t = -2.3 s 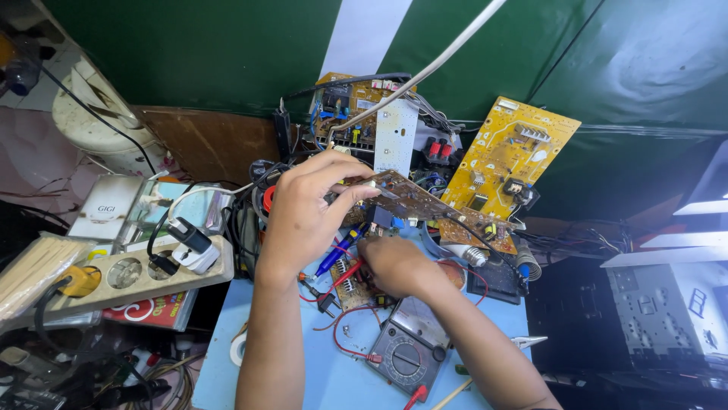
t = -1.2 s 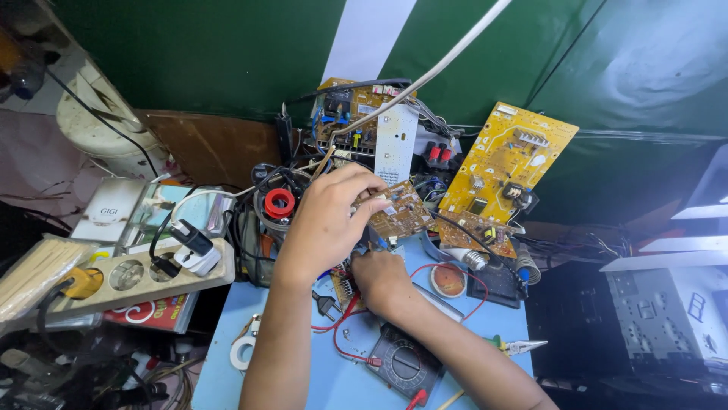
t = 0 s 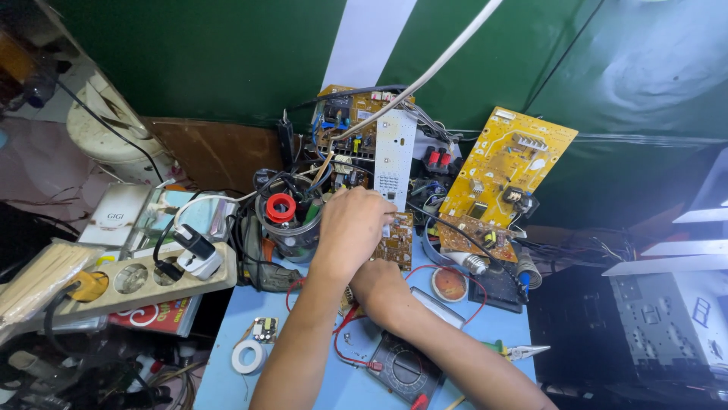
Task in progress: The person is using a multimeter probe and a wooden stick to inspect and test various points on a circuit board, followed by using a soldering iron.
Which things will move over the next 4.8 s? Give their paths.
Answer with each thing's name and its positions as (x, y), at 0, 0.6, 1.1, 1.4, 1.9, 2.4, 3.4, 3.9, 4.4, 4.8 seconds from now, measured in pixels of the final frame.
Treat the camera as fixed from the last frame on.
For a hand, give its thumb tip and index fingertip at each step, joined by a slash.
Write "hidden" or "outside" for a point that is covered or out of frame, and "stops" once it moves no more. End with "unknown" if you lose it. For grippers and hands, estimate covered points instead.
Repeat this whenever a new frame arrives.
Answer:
brown circuit board with green underside: (392, 239) (394, 237) (388, 235) (387, 230) (362, 230) stops
red multimeter probe: hidden (361, 305) (370, 295) (367, 265) (391, 241) (369, 231) (342, 239) (334, 242) (323, 243) (321, 241)
left hand: (392, 215)/(392, 219) (387, 215)/(392, 215) (380, 214)/(393, 202) (379, 210)/(391, 193) (389, 253)/(395, 218) (365, 241)/(375, 235) (343, 252)/(347, 249) (341, 240)/(352, 247) (336, 243)/(342, 250) (330, 243)/(338, 247)
right hand: (370, 281)/(366, 287) (380, 285)/(376, 287) (387, 294)/(391, 284) (386, 270)/(392, 268) (415, 246)/(415, 235) (419, 244)/(415, 227) (368, 272)/(367, 263) stops

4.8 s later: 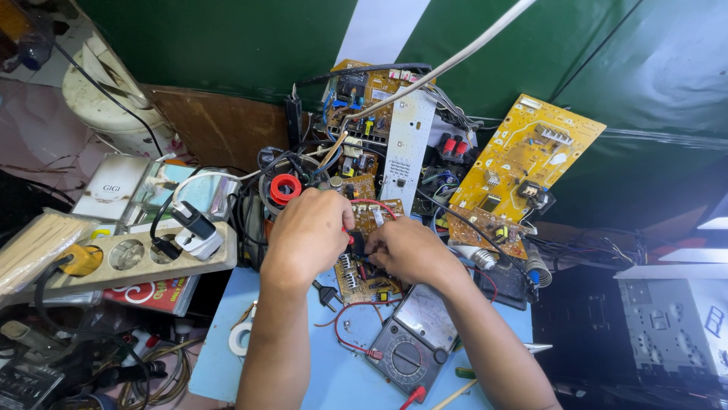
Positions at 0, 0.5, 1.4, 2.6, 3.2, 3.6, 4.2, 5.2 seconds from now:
red multimeter probe: (348, 236) (345, 236) (379, 212) (381, 215) (382, 216) (389, 220) (394, 223) (395, 222)
left hand: (338, 230)/(346, 235) (333, 230)/(343, 227) (380, 221)/(385, 218) (381, 222)/(380, 231) (382, 227)/(378, 234) (387, 230)/(395, 220) (389, 234)/(392, 226) (389, 233)/(395, 227)
right hand: (375, 257)/(370, 252) (373, 260)/(370, 255) (373, 256)/(374, 252) (376, 259)/(376, 256) (378, 262)/(375, 259) (384, 266)/(379, 261) (388, 260)/(385, 260) (388, 256)/(383, 256)

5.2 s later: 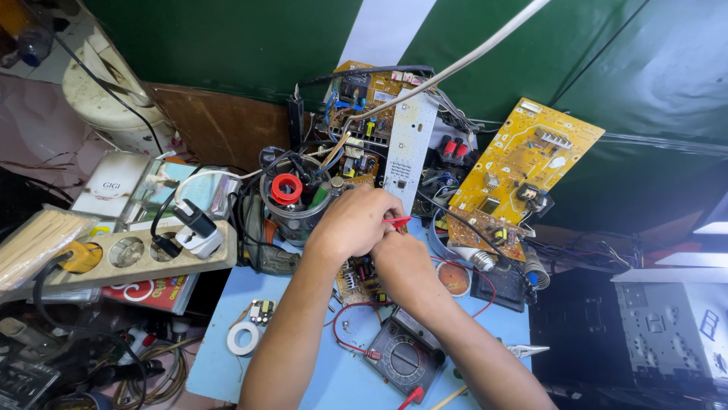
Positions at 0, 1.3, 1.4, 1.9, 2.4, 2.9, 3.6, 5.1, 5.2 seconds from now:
red multimeter probe: (396, 222) (403, 201) (402, 204) (398, 201) (381, 197) (386, 199) (386, 200) (393, 184) (390, 182)
left hand: (390, 233)/(396, 227) (405, 200)/(418, 182) (400, 197)/(414, 184) (397, 174)/(407, 168) (376, 160)/(387, 157) (379, 161)/(390, 156) (385, 159)/(395, 156) (401, 179)/(412, 137) (398, 178)/(406, 133)
right hand: (388, 255)/(383, 256) (389, 252)/(396, 240) (392, 242)/(406, 235) (393, 223)/(401, 218) (400, 225)/(400, 225) (396, 229)/(395, 226) (385, 232)/(384, 232) (388, 226)/(389, 226) (390, 224)/(389, 226)

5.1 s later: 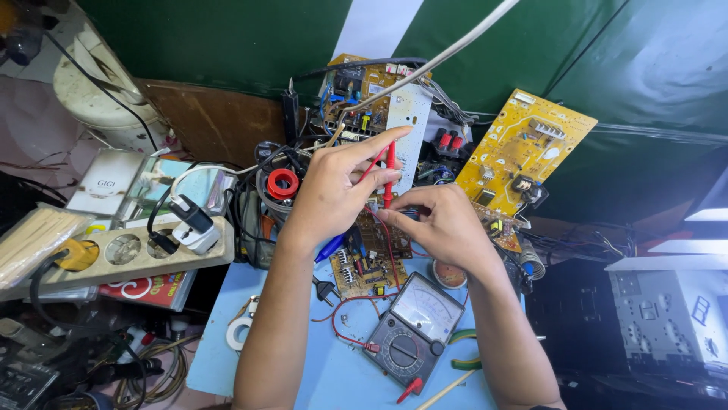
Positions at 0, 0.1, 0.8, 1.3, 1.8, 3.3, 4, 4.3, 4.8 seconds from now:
brown circuit board with green underside: (381, 238) (380, 238) (379, 232) (373, 246) (371, 259) (406, 267) (409, 243) (415, 248) (383, 253)
red multimeter probe: (389, 175) (386, 173) (386, 175) (358, 162) (376, 170) (369, 163) (380, 181) (374, 173) (382, 169)
left hand: (397, 170)/(407, 129) (393, 169)/(401, 124) (379, 166)/(385, 133) (372, 155)/(386, 141) (382, 161)/(397, 149) (370, 149)/(392, 137) (382, 197)/(398, 174) (371, 177)/(383, 162) (382, 180)/(392, 162)
right hand: (385, 218)/(386, 218) (387, 216)/(386, 218) (397, 211)/(396, 190) (398, 247)/(400, 245) (384, 273)/(385, 261) (401, 242)/(426, 249) (422, 199)/(434, 220) (424, 212)/(440, 231) (387, 223)/(400, 236)

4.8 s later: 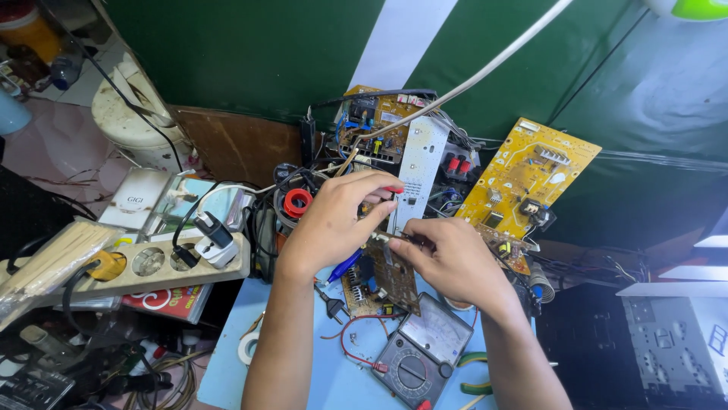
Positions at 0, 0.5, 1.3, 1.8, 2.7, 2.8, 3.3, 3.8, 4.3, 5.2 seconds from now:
brown circuit board with green underside: (394, 271) (389, 273) (379, 271) (361, 274) (346, 274) (347, 274) (351, 276) (353, 275) (350, 277) (352, 267)
red multimeter probe: (394, 191) (392, 213) hidden hidden hidden hidden hidden hidden hidden hidden
blue and black soldering iron: (537, 293) (537, 293) (537, 293) (537, 293) (537, 293) (537, 293) (537, 293) (537, 298) (533, 308) (548, 251)
left hand: (394, 202)/(403, 185) (384, 231)/(396, 214) (375, 249)/(375, 244) (349, 248)/(361, 224) (345, 244)/(361, 227) (347, 246)/(362, 226) (351, 242)/(370, 233) (353, 244)/(370, 232) (351, 244)/(369, 234) (356, 224)/(376, 201)
right hand: (398, 242)/(411, 255) (391, 244)/(397, 248) (400, 238)/(400, 231) (403, 234)/(404, 222) (511, 297)/(522, 278) (513, 295)/(525, 280) (509, 333)/(534, 296) (538, 309)/(549, 304) (523, 316)/(526, 312) (579, 214)/(601, 202)

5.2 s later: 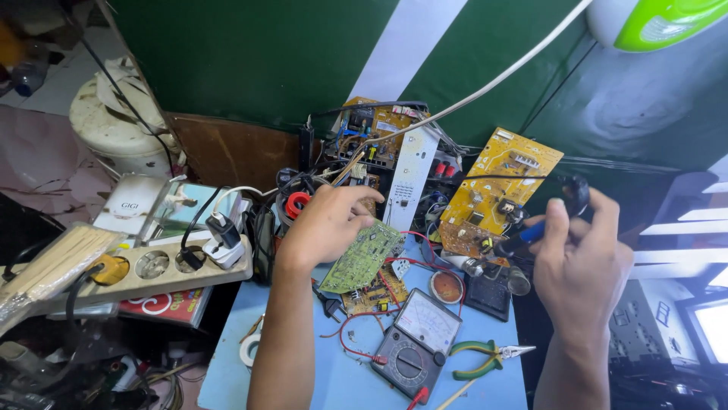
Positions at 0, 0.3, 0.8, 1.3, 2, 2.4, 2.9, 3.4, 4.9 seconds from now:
brown circuit board with green underside: (363, 259) (375, 262) (386, 267) (380, 266) (383, 264) (381, 263) (389, 262) (380, 248) (385, 240)
blue and black soldering iron: (535, 232) (496, 198) (496, 190) (465, 187) (454, 187) (451, 187) (472, 184) (471, 185) (456, 202)
left hand: (366, 219)/(382, 199) (370, 226)/(383, 213) (377, 235)/(385, 224) (365, 239)/(377, 234) (358, 238)/(363, 241) (359, 239)/(364, 242) (381, 235)/(383, 236) (373, 209)/(377, 210) (371, 196)/(376, 196)
right hand: (558, 201)/(573, 192) (481, 194)/(495, 178) (482, 183)/(481, 185) (446, 186)/(446, 188) (441, 182)/(437, 189) (438, 182)/(436, 188) (463, 175)/(460, 188) (459, 175)/(455, 185) (429, 211)/(424, 208)

